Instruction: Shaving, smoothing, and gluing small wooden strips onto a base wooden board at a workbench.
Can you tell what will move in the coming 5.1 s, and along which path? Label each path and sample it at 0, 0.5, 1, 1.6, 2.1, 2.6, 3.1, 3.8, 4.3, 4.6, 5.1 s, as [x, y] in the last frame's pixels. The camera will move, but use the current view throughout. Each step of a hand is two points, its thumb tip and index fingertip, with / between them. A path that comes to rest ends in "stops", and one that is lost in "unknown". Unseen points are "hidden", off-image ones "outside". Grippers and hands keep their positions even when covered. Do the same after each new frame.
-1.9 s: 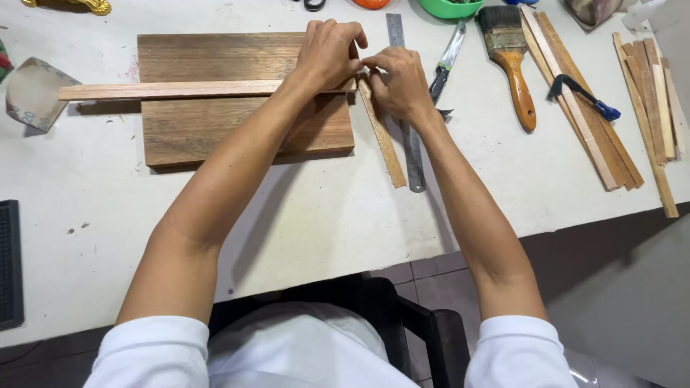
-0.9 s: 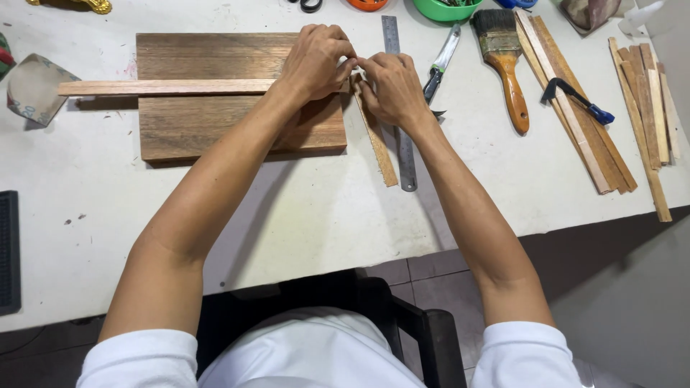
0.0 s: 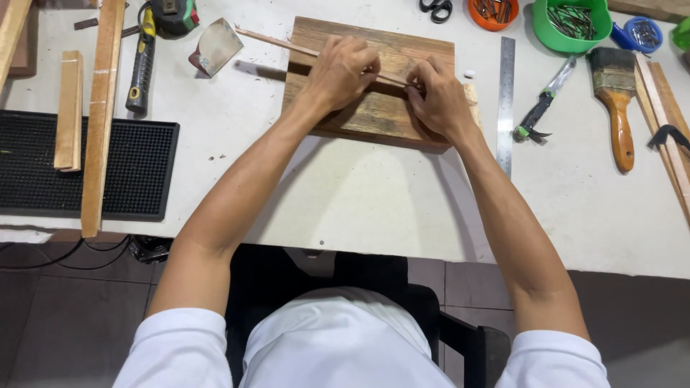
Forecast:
long thin wooden strip: [356, 67] [331, 56] [254, 42] [406, 40] [447, 48] [376, 54] [386, 70] [390, 60] stops
knife with black and green handle: [546, 98] [546, 98] [546, 98] [546, 98] [546, 98] [546, 98] [546, 98] [546, 98] [546, 98] [537, 92] [558, 86]
left hand: [373, 70]/[370, 69] [306, 51]/[300, 46] [235, 52]/[223, 37] [364, 42]/[364, 21] [402, 51]/[406, 32] [322, 55]/[319, 41] [349, 74]/[346, 59] [508, 113]/[506, 98] [550, 97]/[533, 82] [541, 105]/[533, 88] [557, 99]/[557, 82]
right hand: [409, 88]/[414, 83] [397, 68]/[400, 61] [279, 46]/[281, 40] [421, 56]/[424, 36] [447, 63]/[456, 42] [374, 60]/[375, 47] [398, 85]/[404, 55] [532, 126]/[560, 85] [534, 115]/[569, 59] [527, 117]/[554, 72] [550, 113]/[578, 72]

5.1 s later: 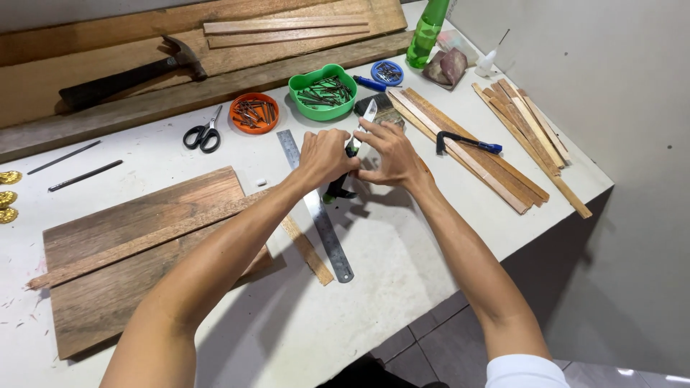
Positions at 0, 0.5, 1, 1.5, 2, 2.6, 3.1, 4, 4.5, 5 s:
long thin wooden strip: [162, 235] [162, 235] [162, 235] [162, 235] [154, 238] [167, 221] [166, 222] [156, 226] [164, 218] [163, 224]
knife with black and green handle: [351, 149] [309, 155] [206, 190] [58, 255] outside [29, 295] [29, 297] [32, 291] [27, 288] [20, 303]
left hand: [354, 163]/[347, 147] [310, 172]/[305, 148] [208, 208]/[200, 184] [60, 274]/[39, 254] outside [21, 308]/[1, 278] [26, 304]/[4, 277] [32, 294]/[20, 270] [24, 288]/[18, 269] [20, 306]/[10, 278]
right hand: [360, 173]/[357, 132] [326, 195]/[320, 145] [235, 230]/[212, 180] [111, 280]/[51, 240] [51, 289]/[29, 254] [54, 264]/[52, 252] [51, 266]/[48, 253] [44, 272]/[47, 255] [45, 269]/[51, 255] [47, 275]/[55, 258]

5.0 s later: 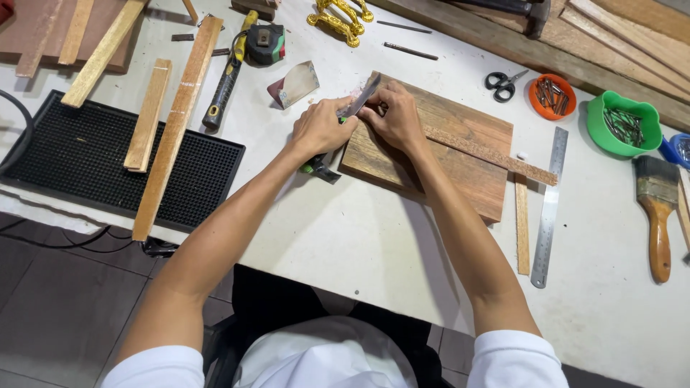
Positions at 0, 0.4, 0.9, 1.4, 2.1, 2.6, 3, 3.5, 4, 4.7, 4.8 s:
long thin wooden strip: [457, 142] [455, 140] [456, 142] [455, 140] [451, 135] [447, 130] [458, 138] [453, 136] [457, 138] [451, 132] [451, 133]
left hand: [355, 122]/[354, 100] [345, 116]/[341, 98] [352, 116]/[352, 99] [351, 124]/[340, 95] [347, 125]/[344, 120] [354, 121]/[353, 114] [354, 115]/[352, 104] [354, 122]/[355, 111] [351, 115]/[353, 106] [349, 115]/[349, 104] [350, 110]/[349, 101]
right hand: [358, 114]/[368, 108] [369, 111]/[372, 106] [370, 111]/[376, 107] [369, 114]/[375, 108] [375, 108]/[372, 97] [379, 105]/[374, 95] [381, 109]/[374, 90] [380, 106]/[375, 99] [378, 112]/[373, 97] [370, 113]/[369, 93] [369, 115]/[370, 90]

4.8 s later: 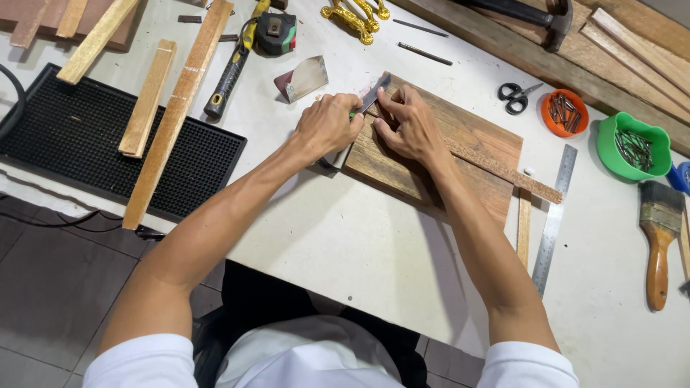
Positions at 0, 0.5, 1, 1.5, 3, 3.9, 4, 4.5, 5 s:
knife with black and green handle: [354, 114] [354, 127] [351, 113] [355, 130] [362, 118] [359, 120] [356, 126] [360, 118] [357, 127]
left hand: [358, 116]/[357, 105] [356, 132]/[358, 118] [357, 116]/[356, 104] [360, 138]/[363, 117] [367, 124]/[370, 102] [363, 124]/[371, 98] [357, 130]/[361, 98] [368, 122]/[378, 102] [362, 133]/[367, 107]
right hand: [376, 121]/[380, 95] [383, 121]/[383, 108] [381, 123]/[381, 93] [388, 116]/[388, 111] [379, 118]/[382, 111] stops

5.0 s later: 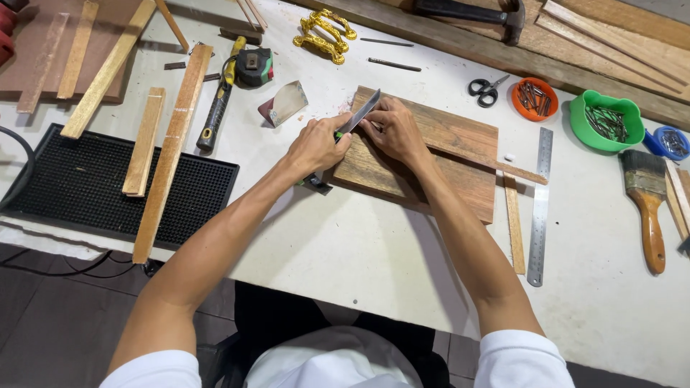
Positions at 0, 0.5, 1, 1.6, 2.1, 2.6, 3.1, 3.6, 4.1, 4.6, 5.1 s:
long thin wooden strip: [451, 149] [451, 148] [449, 145] [444, 146] [450, 148] [442, 148] [436, 147] [438, 156] [436, 164] [444, 168] [442, 171]
knife with black and green handle: [341, 134] [335, 137] [343, 123] [336, 125] [336, 129] [335, 135] [325, 128] [331, 131] [326, 149] [345, 131] [336, 137]
left hand: [346, 138]/[347, 115] [340, 142]/[344, 113] [349, 126]/[335, 110] [342, 127]/[334, 114] [342, 130]/[335, 114] [339, 137]/[334, 106] [334, 128]/[327, 101] [330, 132]/[333, 114] [328, 150]/[327, 139] [348, 130]/[348, 122] [339, 137]/[336, 130]
right hand: [362, 125]/[363, 119] [362, 123]/[364, 117] [361, 122]/[363, 116] [357, 125]/[356, 107] [360, 127]/[357, 112] [359, 127]/[362, 114] [356, 125]/[359, 117] [358, 124]/[361, 116] [356, 130]/[363, 124] [359, 132]/[365, 129] [357, 134]/[367, 132]

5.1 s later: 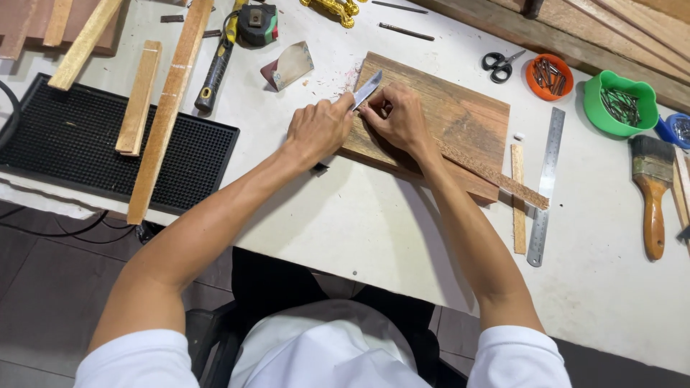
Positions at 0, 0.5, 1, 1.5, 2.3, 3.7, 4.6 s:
long thin wooden strip: [452, 153] [454, 153] [451, 147] [452, 144] [443, 141] [435, 135] [396, 113]
knife with black and green handle: [345, 112] [349, 121] [342, 106] [348, 103] [333, 95] [313, 114] [313, 114]
left hand: [348, 112]/[345, 105] [351, 122]/[349, 113] [342, 109]/[341, 97] [350, 104]/[344, 100] [338, 94]/[328, 87] [462, 151]/[453, 140] [396, 125]/[383, 117]
right hand: [366, 110]/[376, 109] [368, 113]/[376, 111] [365, 110]/[370, 104] [365, 107]/[372, 101] [362, 110]/[369, 105] [468, 157]/[476, 147] [406, 117]/[405, 103]

